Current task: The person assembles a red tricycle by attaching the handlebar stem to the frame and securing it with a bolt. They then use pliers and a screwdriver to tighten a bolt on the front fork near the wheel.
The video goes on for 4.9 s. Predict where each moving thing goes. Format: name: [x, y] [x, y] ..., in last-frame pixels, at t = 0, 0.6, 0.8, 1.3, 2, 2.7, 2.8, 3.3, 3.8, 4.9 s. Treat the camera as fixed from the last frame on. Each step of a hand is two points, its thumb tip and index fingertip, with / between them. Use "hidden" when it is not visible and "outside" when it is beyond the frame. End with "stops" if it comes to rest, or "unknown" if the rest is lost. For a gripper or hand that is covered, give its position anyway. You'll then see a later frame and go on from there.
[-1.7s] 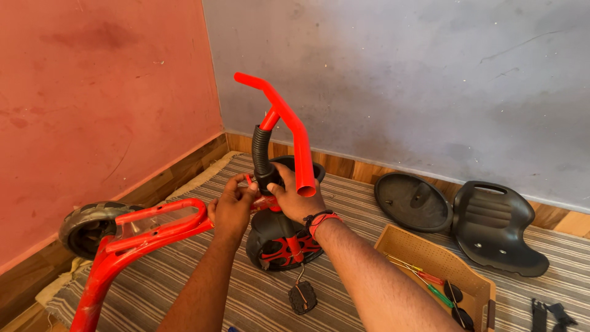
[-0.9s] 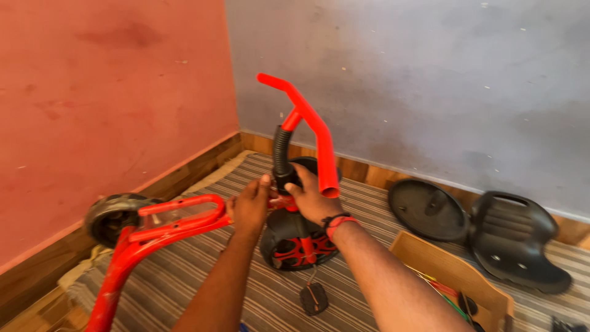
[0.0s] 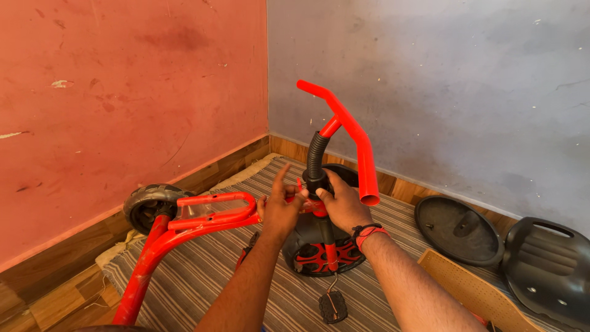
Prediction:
small red plastic fastener: [300, 184] [299, 184] [298, 182] [298, 182] [298, 180] [298, 185] [300, 185] [297, 195] hidden outside
left hand: [305, 190]/[292, 172] [312, 195]/[300, 181] [302, 183]/[303, 192] [303, 190]/[299, 179] [300, 185]/[300, 181] [300, 187]/[302, 185] [295, 184]/[302, 193] [310, 196]/[304, 192] [308, 215]/[307, 203] outside
right hand: [318, 191]/[322, 169] [317, 193]/[321, 170] [317, 192]/[321, 169] [317, 192]/[322, 169] [317, 191]/[323, 169] [317, 192]/[323, 169] [318, 192]/[322, 168] [319, 192]/[323, 168] [317, 219]/[324, 190] outside

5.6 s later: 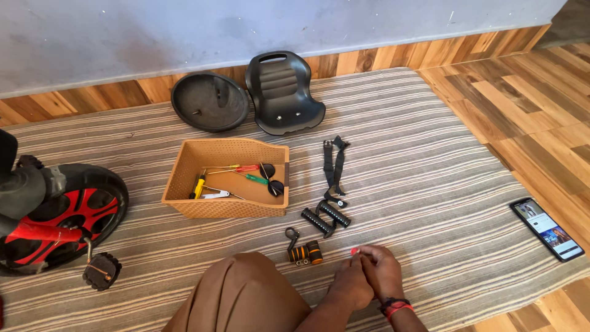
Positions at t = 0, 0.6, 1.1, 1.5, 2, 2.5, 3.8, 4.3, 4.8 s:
small red plastic fastener: [355, 251] [358, 267] stops
left hand: [370, 287]/[353, 252] [371, 250]/[349, 238] [272, 249]/[245, 206] [122, 306]/[91, 263] outside outside outside outside/[15, 320] outside
right hand: [362, 255]/[362, 249] [375, 249]/[375, 238] [276, 222]/[267, 197] [159, 258]/[147, 234] outside outside [75, 283]/[76, 279] [58, 306]/[55, 302] outside

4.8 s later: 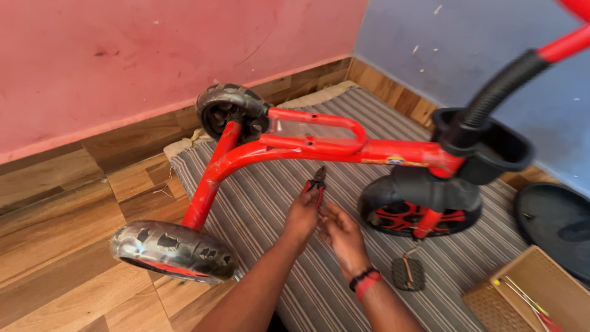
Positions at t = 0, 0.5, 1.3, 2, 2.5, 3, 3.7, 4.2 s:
red and black pliers: [316, 185] [316, 200] [349, 249] [395, 257] [385, 267] [380, 259] [351, 260] [330, 264]
left hand: [315, 201]/[319, 195] [309, 219]/[299, 203] [342, 273]/[331, 266] [387, 288]/[388, 270] [373, 282]/[374, 268] [395, 282]/[370, 263] [383, 289]/[368, 275] [368, 295]/[376, 275]
right hand: [328, 220]/[326, 207] [314, 226]/[318, 213] [352, 286]/[359, 295] [409, 312]/[406, 306] [399, 297]/[391, 300] [388, 301]/[393, 283] outside/[387, 292] [417, 302]/[431, 275]

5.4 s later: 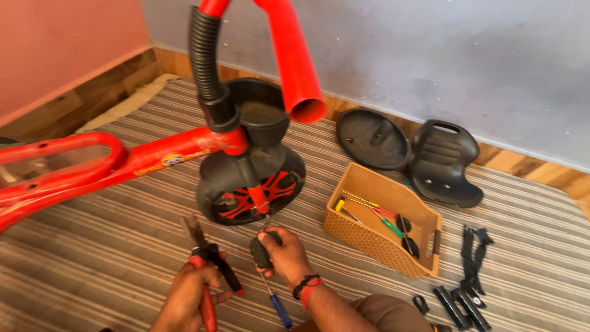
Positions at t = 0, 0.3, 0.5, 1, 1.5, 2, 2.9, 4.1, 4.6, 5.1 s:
red and black pliers: [206, 258] [214, 263] [218, 262] [206, 252] [212, 236] [212, 236] [210, 235] [223, 250] [225, 253] [208, 256]
left hand: [216, 278]/[224, 254] [226, 284]/[232, 259] [226, 284]/[222, 252] [209, 277]/[203, 239] [210, 260]/[200, 225] [204, 257]/[198, 224] [206, 254]/[200, 231] [226, 273]/[231, 259] [238, 270]/[238, 265] [206, 277]/[207, 255]
right hand: [262, 235]/[261, 235] [261, 240]/[261, 238] [259, 246]/[267, 232] [264, 239]/[272, 216] [265, 226]/[262, 202] stops

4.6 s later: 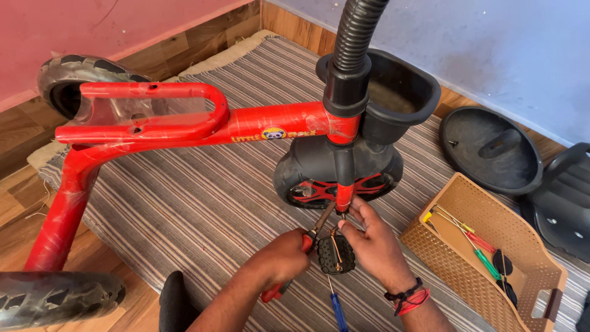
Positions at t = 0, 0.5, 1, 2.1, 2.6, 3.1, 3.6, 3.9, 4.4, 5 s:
red and black pliers: [308, 240] [287, 235] [256, 244] [256, 244] [256, 244] [256, 244] [256, 244] [256, 244] [285, 238] [287, 253]
left hand: [310, 258]/[310, 250] [276, 252]/[279, 229] [334, 203]/[332, 201] [331, 202]/[333, 199] [330, 204]/[330, 203] [328, 203]/[329, 198] [331, 202]/[332, 203] [326, 204]/[328, 201] [284, 249]/[283, 225] [288, 262]/[281, 263]
right hand: [340, 224]/[347, 194] [343, 223]/[348, 194] [346, 215]/[346, 195] [351, 207]/[351, 203] [349, 206]/[348, 203] [349, 206]/[346, 203] [349, 207]/[346, 205] [348, 206]/[344, 203] [334, 225]/[350, 197] [335, 263]/[343, 229]

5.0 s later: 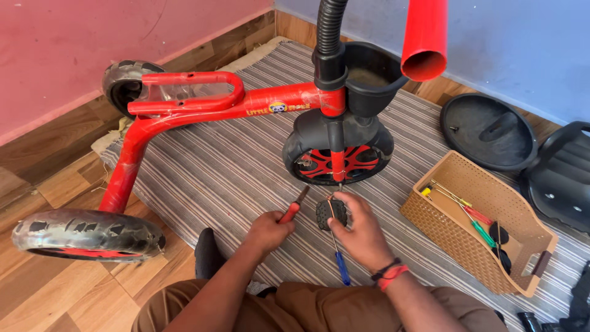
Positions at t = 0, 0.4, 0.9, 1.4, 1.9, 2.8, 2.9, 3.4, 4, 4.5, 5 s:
red and black pliers: [291, 211] [293, 200] [294, 201] [300, 202] [305, 197] [326, 195] [327, 194] [316, 193] [329, 192] [315, 165] [327, 190]
left hand: [295, 224]/[290, 226] [301, 216]/[297, 221] [290, 222]/[295, 219] [294, 224]/[299, 221] [306, 220]/[309, 221] [342, 213]/[344, 224] [343, 206]/[347, 222] [319, 177]/[331, 202] [325, 228]/[313, 166] [330, 197]/[318, 149] [338, 232]/[341, 192]
right hand: [332, 221]/[338, 193] [344, 192]/[352, 168] [343, 189]/[345, 167] [342, 188]/[344, 168] [341, 189]/[343, 168] [342, 190]/[344, 165] [344, 190]/[346, 166] [337, 207]/[335, 163] [326, 208]/[324, 176] [330, 200]/[349, 154] [334, 206]/[348, 157]

